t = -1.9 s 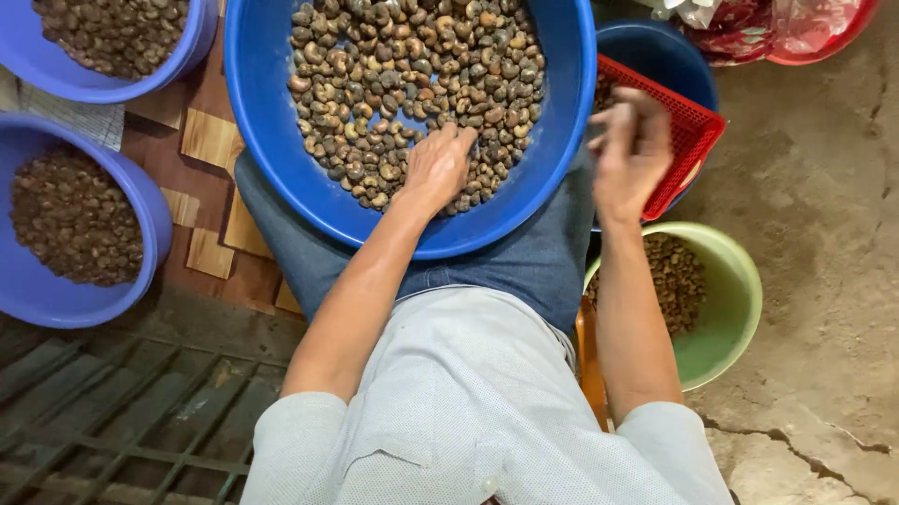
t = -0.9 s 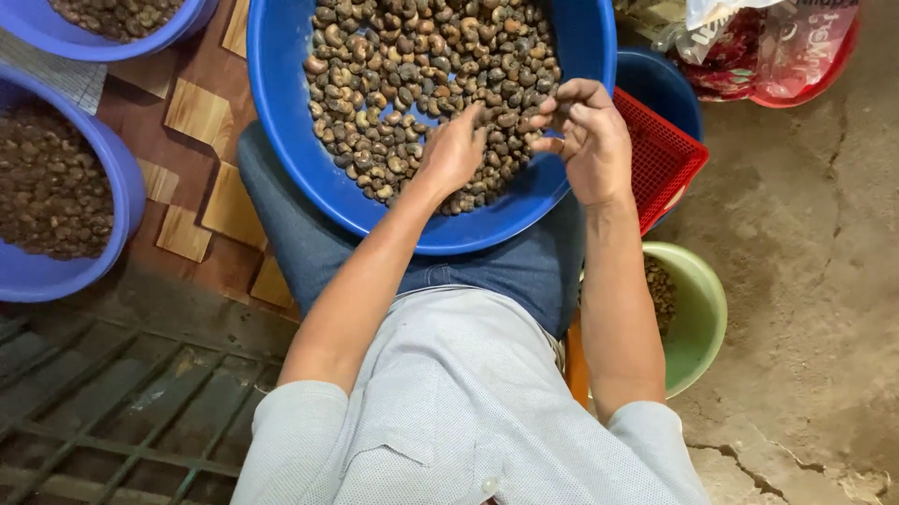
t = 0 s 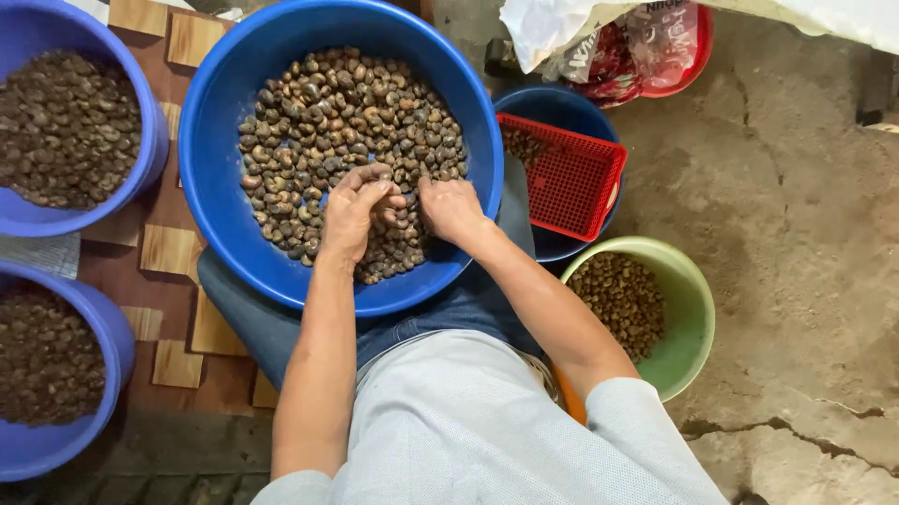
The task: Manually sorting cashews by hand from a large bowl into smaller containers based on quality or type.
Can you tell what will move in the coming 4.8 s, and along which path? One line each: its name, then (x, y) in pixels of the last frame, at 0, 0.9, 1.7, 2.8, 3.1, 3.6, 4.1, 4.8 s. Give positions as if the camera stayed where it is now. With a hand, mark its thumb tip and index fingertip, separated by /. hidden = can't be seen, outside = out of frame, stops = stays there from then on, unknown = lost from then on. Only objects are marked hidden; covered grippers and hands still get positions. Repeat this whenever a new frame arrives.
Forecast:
handful of cashews: hidden hidden hidden (456, 173) (440, 176) (424, 178) (411, 181) (407, 178)
left hand: (383, 182)/(383, 171) (411, 201)/(414, 184) (387, 189)/(381, 190) (401, 183)/(383, 162) (399, 183)/(390, 168) (352, 170)/(358, 175) (383, 186)/(378, 172) (338, 174)/(350, 168)
right hand: (428, 197)/(430, 190) (427, 168)/(429, 171) (433, 181)/(434, 177) (455, 127)/(444, 146) (432, 141)/(421, 143) (422, 169)/(409, 141) (396, 148)/(399, 158) (398, 166)/(402, 147)

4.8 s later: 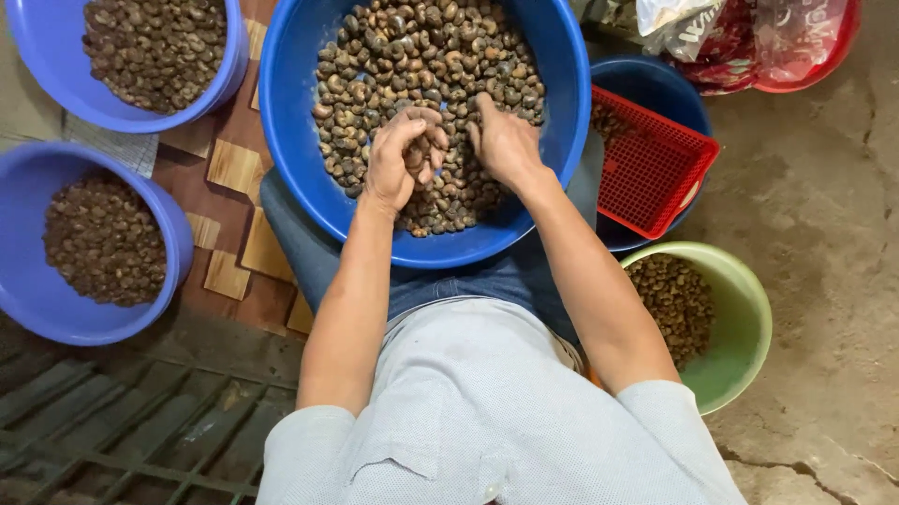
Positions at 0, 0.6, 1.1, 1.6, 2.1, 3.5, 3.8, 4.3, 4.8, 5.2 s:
handful of cashews: (486, 139) (483, 136) (499, 140) (451, 164) (459, 162) hidden hidden hidden hidden hidden
left hand: (420, 122)/(434, 118) (445, 145)/(440, 131) (447, 140)/(441, 137) (444, 139)/(446, 142) (470, 141)/(477, 136) (458, 212)/(460, 204) (442, 194)/(444, 185) (384, 137)/(391, 129) (391, 129)/(394, 122) (389, 138)/(402, 127)
right hand: (477, 126)/(485, 106) (476, 97)/(476, 117) (496, 102)/(491, 120) (448, 125)/(440, 139) (466, 126)/(450, 137) (727, 166)/(709, 150) (752, 174)/(731, 157) (603, 155)/(600, 138) (426, 138)/(401, 100) (436, 118)/(439, 90)

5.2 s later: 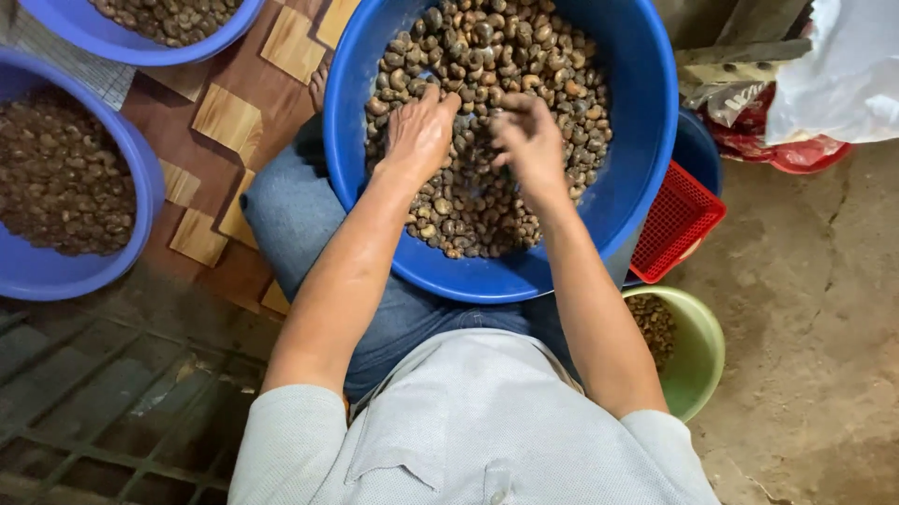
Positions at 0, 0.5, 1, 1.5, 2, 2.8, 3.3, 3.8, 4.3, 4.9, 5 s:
handful of cashews: hidden hidden hidden hidden hidden (537, 152) (545, 151) (553, 149) (562, 148) (547, 152) (544, 153)
left hand: (428, 124)/(445, 116) (461, 101)/(463, 78) (454, 126)/(451, 117) (452, 136)/(447, 111) (464, 120)/(457, 111) (458, 109)/(456, 112) (457, 131)/(449, 117) (477, 105)/(477, 108) (462, 141)/(462, 135) (469, 145)/(464, 134) (467, 152)/(465, 142)
right hand: (499, 127)/(507, 98) (518, 144)/(516, 141) (493, 160)/(505, 149) (481, 153)/(490, 143) (493, 141)/(490, 138) (543, 123)/(528, 114) (533, 138)/(540, 134) (528, 140)/(540, 127) (584, 129)/(568, 128) (508, 142)/(527, 124) (509, 138)/(523, 138)

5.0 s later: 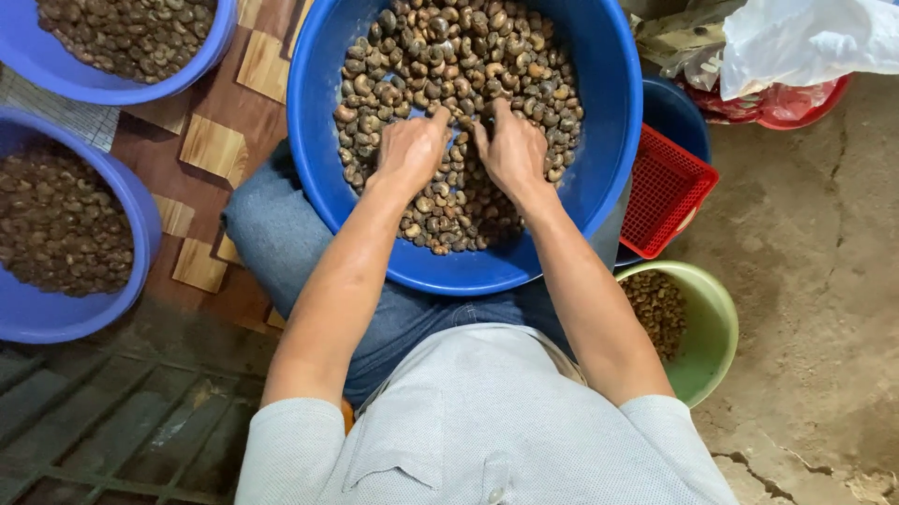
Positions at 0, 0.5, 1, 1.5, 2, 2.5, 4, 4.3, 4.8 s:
handful of cashews: (512, 133) (504, 138) (501, 140) (498, 143) (495, 146) (524, 140) (523, 145) (500, 151) (464, 159)
left hand: (442, 144)/(439, 135) (442, 130)/(440, 150) (449, 104)/(438, 101) (434, 81)/(437, 97) (442, 118)/(435, 135) (438, 126)/(434, 126) (407, 127)/(404, 108) (411, 129)/(403, 102) (441, 105)/(433, 103)
right hand: (480, 124)/(494, 122) (502, 107)/(493, 107) (471, 118)/(480, 114) (459, 124)/(476, 158) (484, 115)/(487, 119) (538, 91)/(520, 115) (530, 96)/(514, 116) (478, 134)/(490, 124) (465, 129)/(468, 128)

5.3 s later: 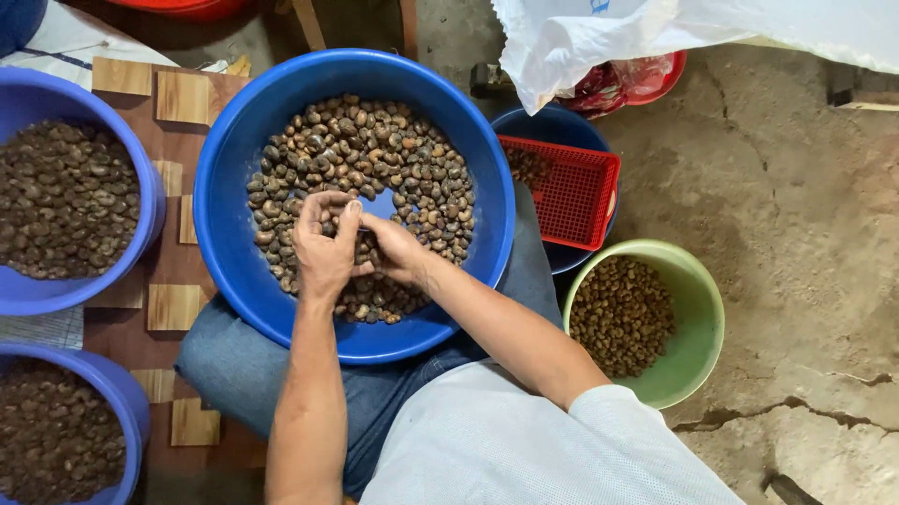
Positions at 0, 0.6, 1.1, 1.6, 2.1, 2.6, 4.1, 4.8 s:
handful of cashews: (365, 245) (366, 239) (555, 166) (563, 190) hidden hidden hidden hidden
left hand: (347, 199)/(342, 195) (376, 228)/(372, 218) (354, 209)/(357, 205) (361, 217)/(363, 214) (415, 190)/(413, 170) (366, 197)/(370, 185) (412, 190)/(403, 184) (361, 186)/(368, 189)
right hand: (348, 212)/(342, 229) (363, 189)/(352, 209) (580, 131)/(547, 139) (604, 168)/(592, 174) (537, 174)/(550, 156) (425, 192)/(421, 180) (463, 168)/(455, 178) (414, 203)/(421, 192)

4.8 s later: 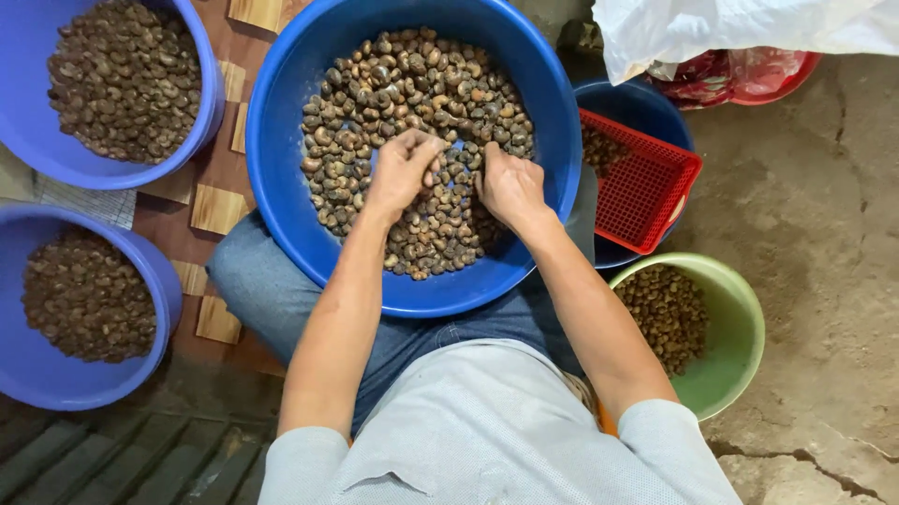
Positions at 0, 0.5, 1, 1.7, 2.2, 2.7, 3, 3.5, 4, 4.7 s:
handful of cashews: (544, 168) (541, 158) hidden hidden (578, 164) (564, 163) (543, 168) hidden hidden hidden
left hand: (434, 142)/(440, 147) (469, 159)/(470, 147) (474, 149)/(464, 149) (444, 154)/(445, 164) (476, 174)/(476, 171) (502, 188)/(493, 164) (477, 174)/(477, 171) (404, 145)/(405, 156) (441, 171)/(443, 161) (443, 167)/(443, 159)
right hand: (481, 172)/(492, 161) (544, 125)/(530, 119) (505, 158)/(515, 163) (488, 160)/(501, 163) (595, 121)/(564, 135) (573, 123)/(553, 140) (542, 133)/(531, 135) (478, 146)/(485, 140) (484, 146)/(490, 149) (475, 159)/(483, 155)

